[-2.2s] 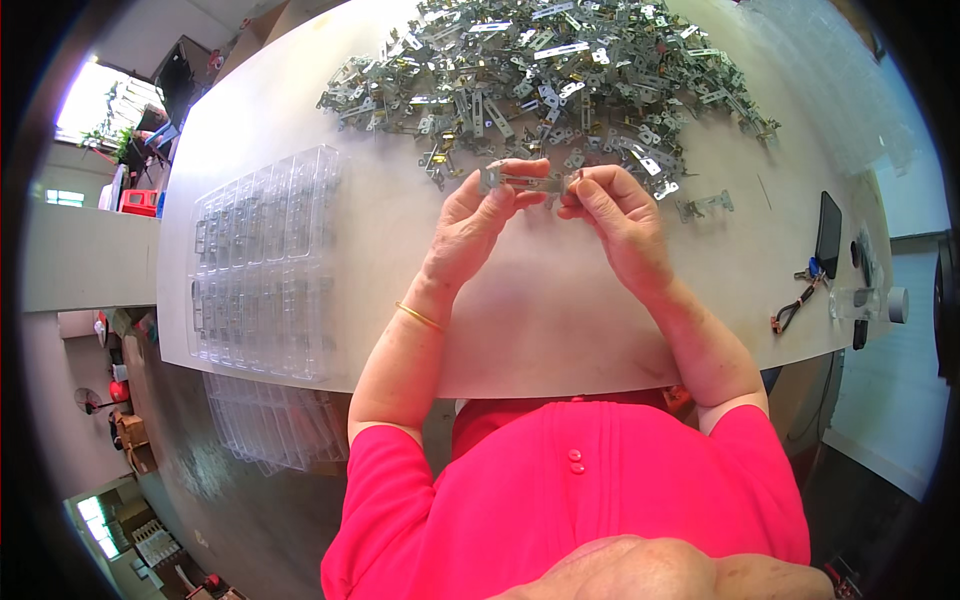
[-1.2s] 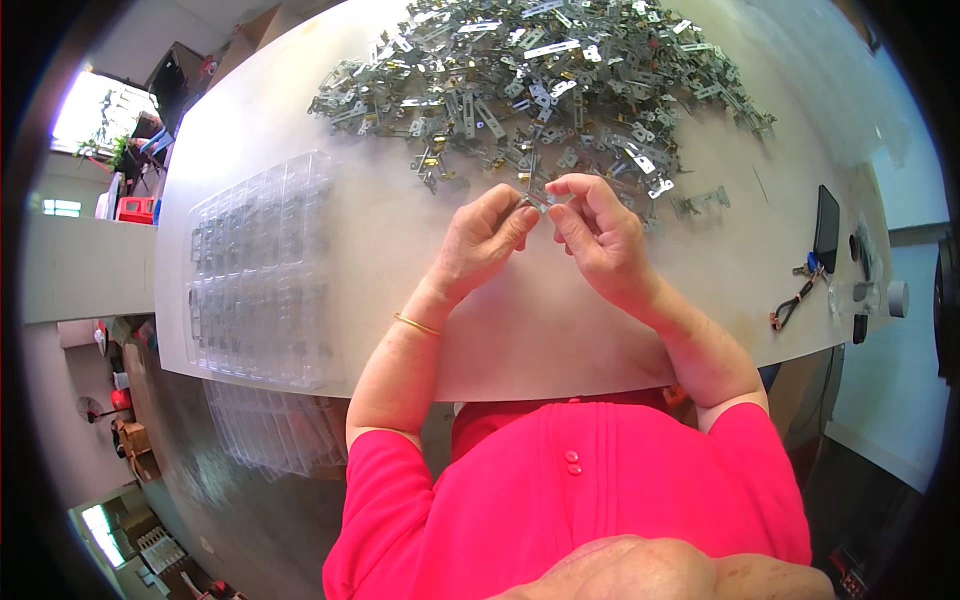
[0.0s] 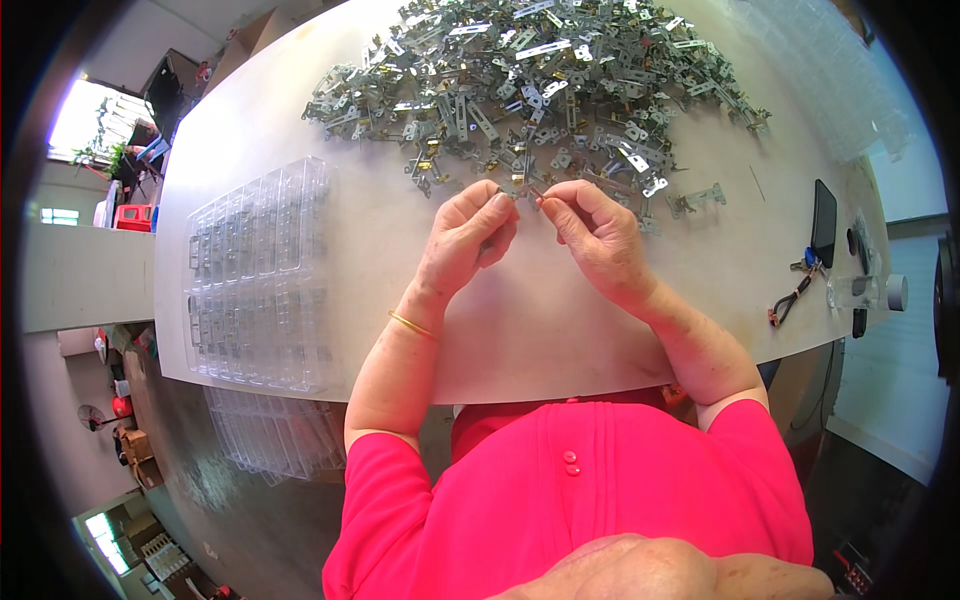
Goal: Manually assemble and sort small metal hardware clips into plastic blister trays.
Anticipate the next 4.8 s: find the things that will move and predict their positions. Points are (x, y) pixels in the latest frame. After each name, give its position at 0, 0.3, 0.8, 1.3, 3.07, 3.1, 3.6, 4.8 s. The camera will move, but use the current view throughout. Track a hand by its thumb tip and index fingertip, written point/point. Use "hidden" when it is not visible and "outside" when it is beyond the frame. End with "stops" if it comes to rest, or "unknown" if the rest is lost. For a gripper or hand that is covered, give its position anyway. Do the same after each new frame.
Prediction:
silver metal hinge clip: (513, 198) (513, 198) (540, 218) (528, 203) (558, 197) (558, 199) (529, 176) (255, 317)
thin metal pin tool: (535, 193) (537, 196) (544, 203) (540, 196) (573, 180) (575, 179) (569, 180) (518, 239)
left hand: (502, 192)/(508, 216) (506, 199)/(508, 219) (535, 231)/(521, 232) (531, 218)/(521, 211) (545, 222)/(547, 209) (546, 222)/(547, 207) (527, 194)/(512, 182) (258, 321)/(254, 323)
right hand: (547, 208)/(545, 206) (547, 208)/(548, 206) (553, 206)/(542, 201) (553, 204)/(548, 197) (582, 189)/(573, 179) (582, 189)/(574, 179) (586, 188)/(577, 175) (530, 242)/(526, 237)

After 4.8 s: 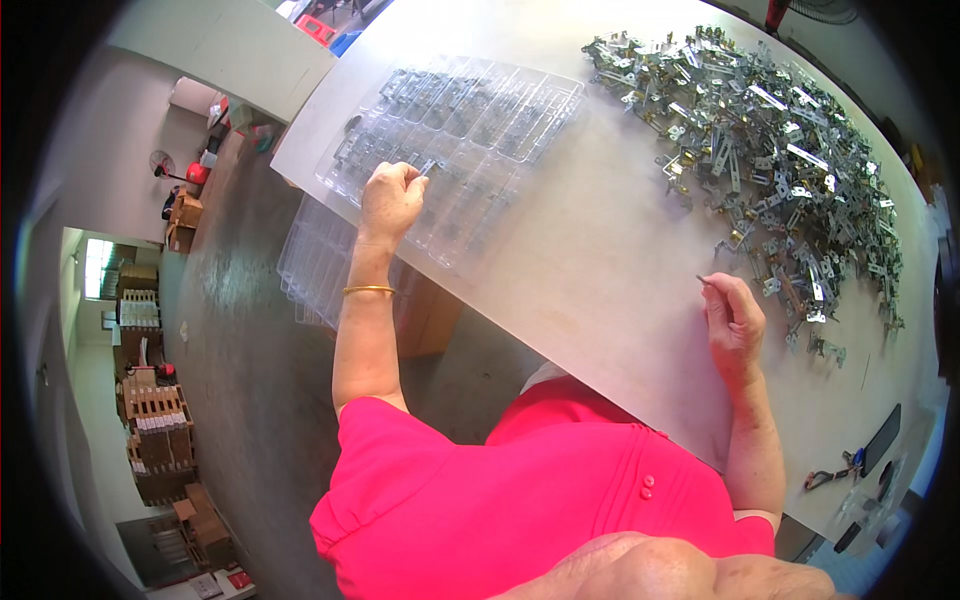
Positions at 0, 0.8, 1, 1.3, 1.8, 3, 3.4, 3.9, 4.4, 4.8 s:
silver and brass hinge clip: hidden hidden hidden hidden (730, 200) (703, 224) (700, 218) (688, 221) (688, 230) (691, 243)
thin metal pin tool: (702, 279) (682, 287) (669, 294) (667, 292) (667, 292) (731, 233) (714, 224) (704, 230) (702, 232) (729, 235)
left hand: (423, 178)/(415, 176) (643, 192)/(642, 189) (712, 221)/(709, 216) (735, 234)/(721, 222) (731, 214)/(720, 212) (696, 226)/(688, 239) (686, 209)/(682, 227) (682, 216)/(672, 226) (686, 238)/(674, 238) (688, 244)/(677, 247)
right hand: (708, 288)/(709, 282) (693, 296)/(695, 289) (681, 306)/(683, 299) (679, 306)/(683, 302) (677, 305)/(683, 300) (731, 248)/(730, 246) (715, 237)/(714, 235) (707, 243)/(707, 239) (701, 248)/(706, 235) (720, 246)/(725, 242)

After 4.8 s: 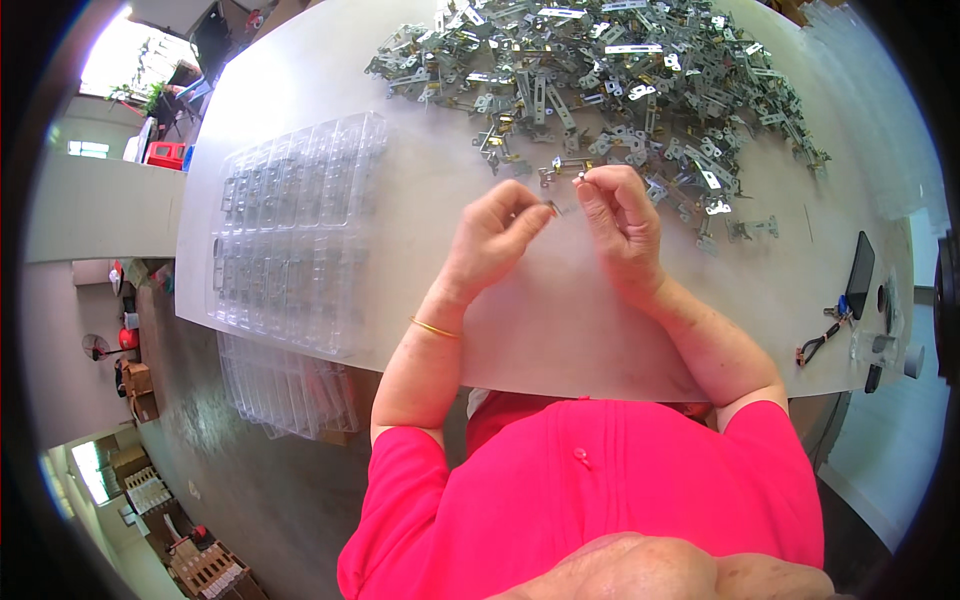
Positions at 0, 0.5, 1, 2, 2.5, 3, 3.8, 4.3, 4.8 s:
silver and brass hinge clip: (546, 206) (530, 184) (551, 206) (528, 200) (516, 195) (524, 194) (547, 210) (536, 202) (547, 215)
thin metal pin tool: (579, 178) (551, 187) (560, 209) (565, 190) (558, 189) (547, 197) (564, 200) stops
left hand: (543, 209)/(535, 217) (514, 184)/(517, 199) (537, 209)/(528, 215) (496, 179)/(531, 194) (503, 185)/(525, 181) (523, 202)/(529, 219) (545, 223)/(530, 233) (532, 212)/(531, 227) (542, 230)/(535, 233)
right hand: (574, 195)/(578, 188) (561, 202)/(558, 195) (566, 206)/(551, 198) (578, 202)/(573, 193) (571, 197)/(561, 190) (557, 213)/(552, 203) (564, 208)/(566, 193) (562, 206)/(560, 195) (565, 209)/(556, 193)

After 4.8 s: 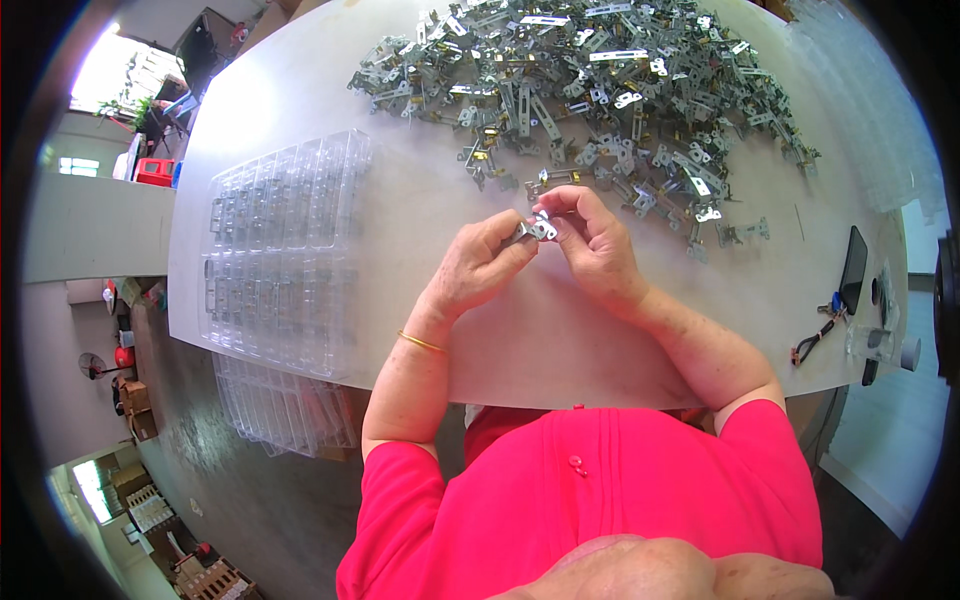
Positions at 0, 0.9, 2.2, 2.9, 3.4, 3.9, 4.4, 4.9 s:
silver and brass hinge clip: (535, 228) (525, 221) (511, 219) (557, 218) (547, 206) (408, 165) (273, 183) (278, 186)
thin metal pin tool: (546, 213) (540, 209) (532, 222) (578, 191) (572, 187) (558, 191) (548, 200) (543, 205)
left hand: (530, 244)/(525, 247) (528, 232)/(517, 235) (534, 231)/(529, 191) (549, 242)/(559, 210) (547, 224)/(534, 209) (416, 174)/(406, 167) (278, 194)/(270, 198) (291, 193)/(281, 196)
right hand: (553, 222)/(544, 206) (550, 222)/(548, 211) (546, 235)/(546, 224) (583, 200)/(573, 192) (583, 200)/(574, 189) (570, 204)/(563, 195) (552, 209)/(550, 205) (549, 214)/(547, 210)

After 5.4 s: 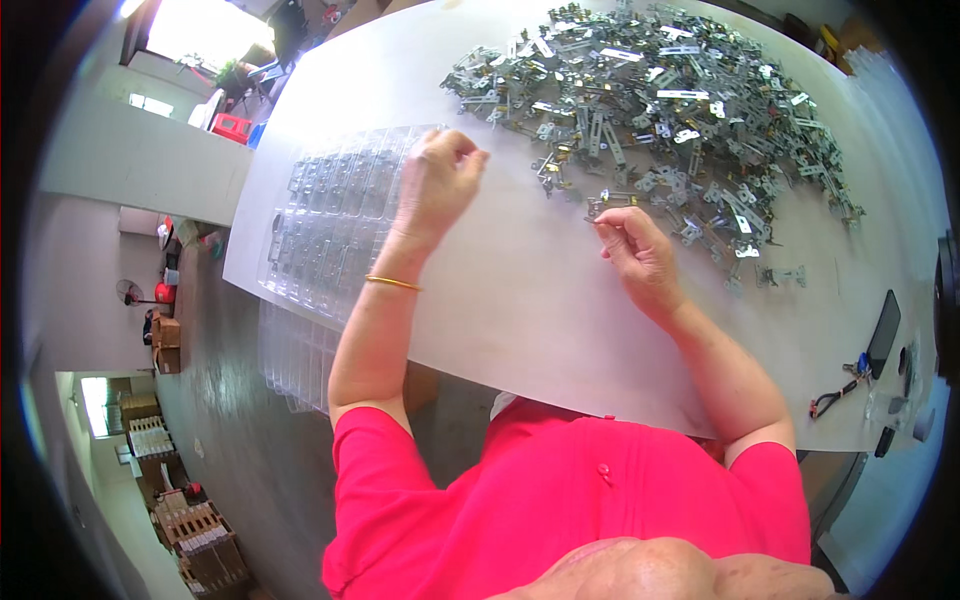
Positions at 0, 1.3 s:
silver and brass hinge clip: (552, 168) (550, 141)
left hand: (477, 153)/(465, 152) (528, 148)/(522, 141)

